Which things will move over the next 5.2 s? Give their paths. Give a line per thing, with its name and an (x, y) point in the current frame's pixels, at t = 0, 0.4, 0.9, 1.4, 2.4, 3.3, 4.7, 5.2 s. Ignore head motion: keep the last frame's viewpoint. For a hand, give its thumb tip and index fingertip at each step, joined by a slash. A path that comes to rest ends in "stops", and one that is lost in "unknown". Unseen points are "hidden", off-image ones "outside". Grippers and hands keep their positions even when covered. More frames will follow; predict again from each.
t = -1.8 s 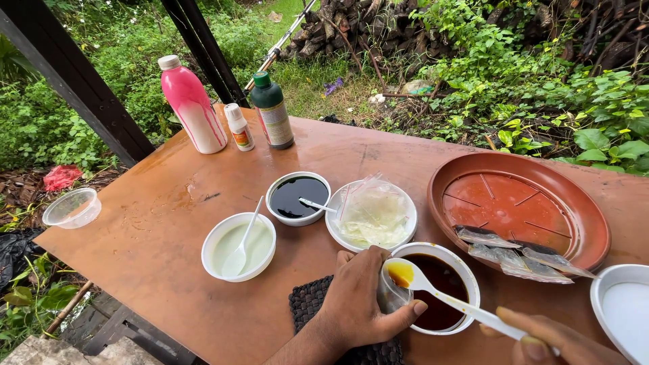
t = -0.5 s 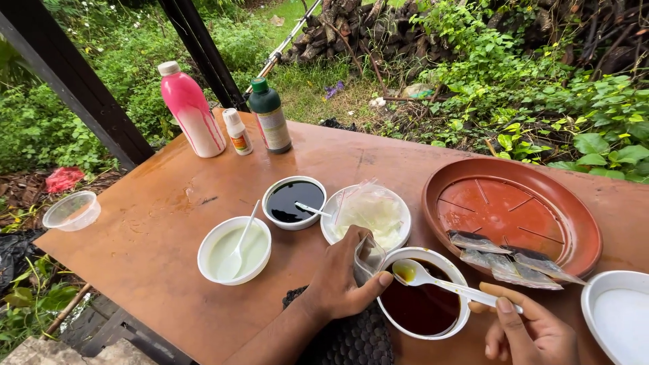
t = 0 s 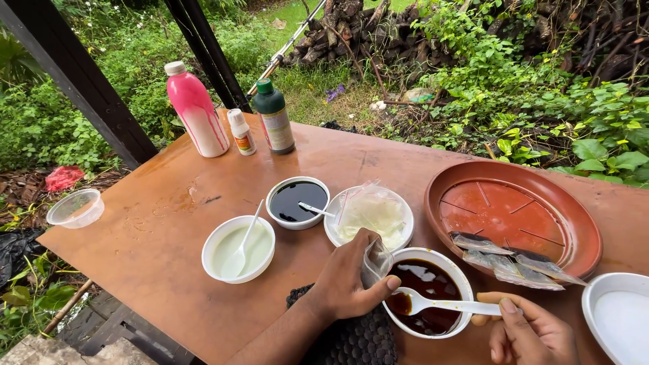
white plastic spoon: (444, 304) (446, 301) (449, 292) (458, 279) (454, 285) (471, 273) (451, 302) (455, 312)
small clear zip bag: (375, 265) (375, 266) (379, 270) (383, 273) (386, 279) (385, 273) (375, 265) (376, 266)
left hand: (397, 277)/(377, 251) (398, 281)/(379, 251) (405, 288)/(378, 261) (408, 294)/(377, 264) (416, 301)/(382, 268) (407, 291)/(381, 264) (394, 277)/(378, 254) (395, 280)/(379, 252)
right hand: (505, 299)/(481, 296) (513, 299)/(488, 294) (519, 294)/(494, 288) (530, 287)/(507, 279) (519, 302)/(501, 288) (537, 291)/(520, 279) (506, 299)/(485, 298) (514, 300)/(493, 301)

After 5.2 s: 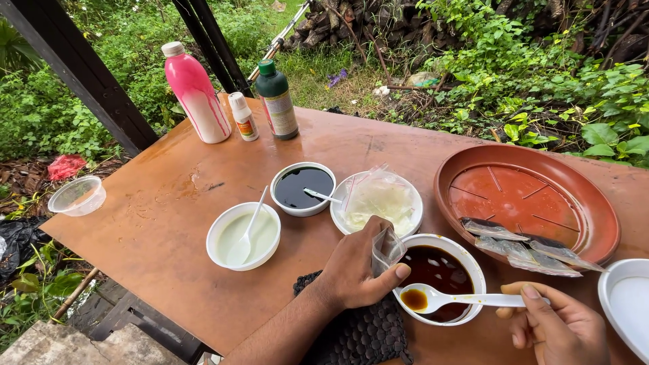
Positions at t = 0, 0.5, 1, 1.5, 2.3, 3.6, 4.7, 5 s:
white plastic spoon: (464, 299) (478, 266) (471, 269) (464, 280) (463, 278) (468, 285) (471, 286) (470, 270)
small clear zip bag: (386, 253) (393, 259) (399, 266) (398, 267) (390, 255) (394, 259) (397, 272) (391, 257)
left hand: (407, 267)/(388, 239) (417, 277)/(391, 249) (428, 283)/(392, 252) (427, 285)/(392, 252) (413, 269)/(386, 240) (418, 276)/(391, 249) (427, 292)/(395, 255) (416, 276)/(388, 245)
right hand: (527, 287)/(505, 288) (549, 272)/(530, 267) (541, 280)/(521, 272) (526, 315)/(510, 286) (515, 284)/(498, 280) (535, 283)/(515, 281) (547, 333)/(527, 290) (526, 275)/(513, 267)

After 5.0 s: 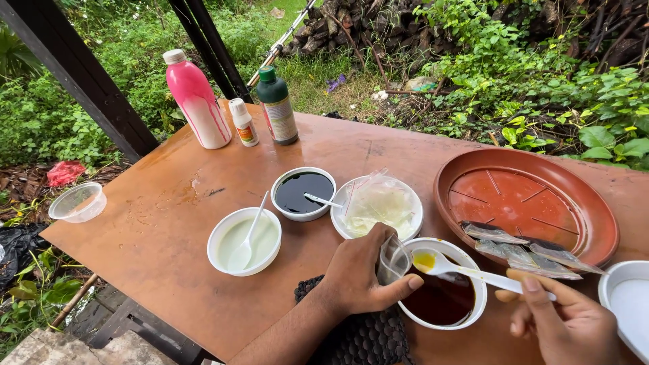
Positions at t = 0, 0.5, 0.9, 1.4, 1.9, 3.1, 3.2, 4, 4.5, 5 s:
white plastic spoon: (472, 273) (464, 279) (462, 286) (465, 303) (469, 304) (472, 282) (462, 289) (472, 279) (466, 283) (463, 302)
small clear zip bag: (392, 261) (389, 259) (390, 259) (391, 261) (391, 261) (399, 273) (399, 274) (392, 263) stops
left hand: (418, 280)/(389, 248) (414, 275)/(387, 246) (413, 275)/(386, 248) (415, 275)/(387, 249) (415, 275)/(386, 249) (429, 293)/(393, 260) (430, 295)/(393, 259) (418, 278)/(387, 251) stops
right hand: (527, 277)/(514, 270) (515, 281)/(501, 276) (513, 283)/(494, 283) (515, 285)/(496, 293) (525, 286)/(506, 291) (527, 298)/(515, 283) (524, 342)/(508, 300) (520, 284)/(513, 278) (511, 289)/(496, 281) (510, 295)/(492, 293)

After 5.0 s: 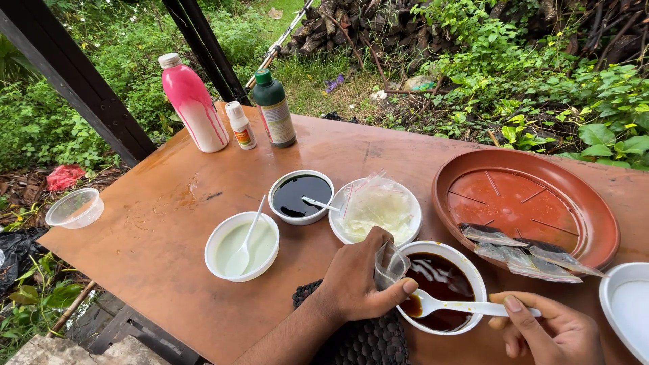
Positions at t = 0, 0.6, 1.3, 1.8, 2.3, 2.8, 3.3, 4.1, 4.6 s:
white plastic spoon: (462, 306) (465, 307) (483, 269) (466, 286) (471, 280) (462, 283) (464, 294) (465, 298) (462, 292)
small clear zip bag: (390, 266) (390, 267) (397, 271) (400, 275) (382, 260) (374, 254) (381, 257) stops
left hand: (412, 281)/(387, 253) (414, 281)/(386, 255) (425, 291)/(391, 260) (431, 295)/(394, 260) (404, 273)/(386, 248) (388, 261)/(381, 248) (404, 270)/(381, 247) stops
right hand: (510, 299)/(492, 296) (513, 298)/(496, 297) (543, 275)/(532, 271) (525, 321)/(516, 290) (522, 287)/(515, 274) (506, 288)/(496, 279) (510, 290)/(489, 289) (523, 286)/(502, 288) (522, 286)/(501, 285)

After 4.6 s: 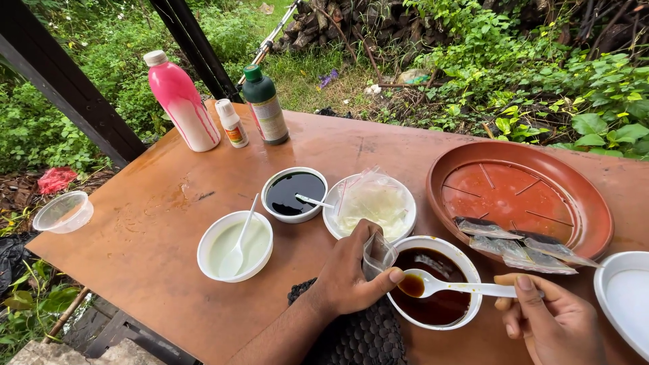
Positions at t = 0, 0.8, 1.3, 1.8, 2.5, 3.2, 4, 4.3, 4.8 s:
white plastic spoon: (458, 287) (472, 274) (476, 263) (455, 288) (461, 280) (498, 309) stops
small clear zip bag: (377, 257) (381, 260) (387, 268) (387, 275) (351, 245) (591, 174) outside outside outside
left hand: (400, 270)/(377, 250) (409, 280)/(377, 253) (420, 288)/(380, 254) (423, 294)/(383, 250) (362, 228)/(367, 228) (619, 123)/(548, 150) (609, 125)/(579, 149) (643, 126)/(584, 158) (642, 144)/(590, 179)
right hand: (519, 278)/(498, 278) (543, 267)/(524, 267) (561, 262)/(536, 257) (519, 338)/(503, 291) (505, 282)/(498, 272) (607, 280)/(602, 229) (628, 148)/(609, 145) (648, 152)/(623, 168) (645, 173)/(606, 167)

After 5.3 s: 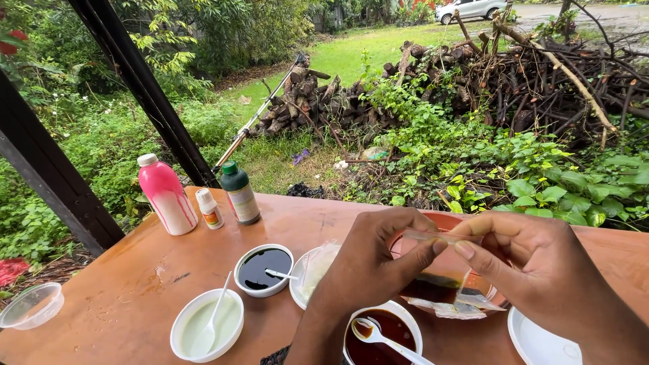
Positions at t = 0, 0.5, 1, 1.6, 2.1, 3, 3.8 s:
small clear zip bag: (434, 269) (445, 271) (476, 281) (487, 289) (486, 291) (486, 291) hidden
small clear zip bag: hidden hidden hidden hidden hidden (328, 270) (346, 267)
left hand: (444, 241)/(440, 246) (438, 243)/(424, 253) (442, 253)/(422, 231) (407, 232)/(394, 231) (334, 247)/(321, 251) (315, 245)/(322, 245) (360, 252)/(348, 256)
right hand: (459, 246)/(446, 251) (466, 249)/(461, 256) (486, 253)/(482, 259) (517, 286)/(534, 292) (492, 256)/(524, 268) (548, 187)/(450, 211) (423, 250)/(408, 225)

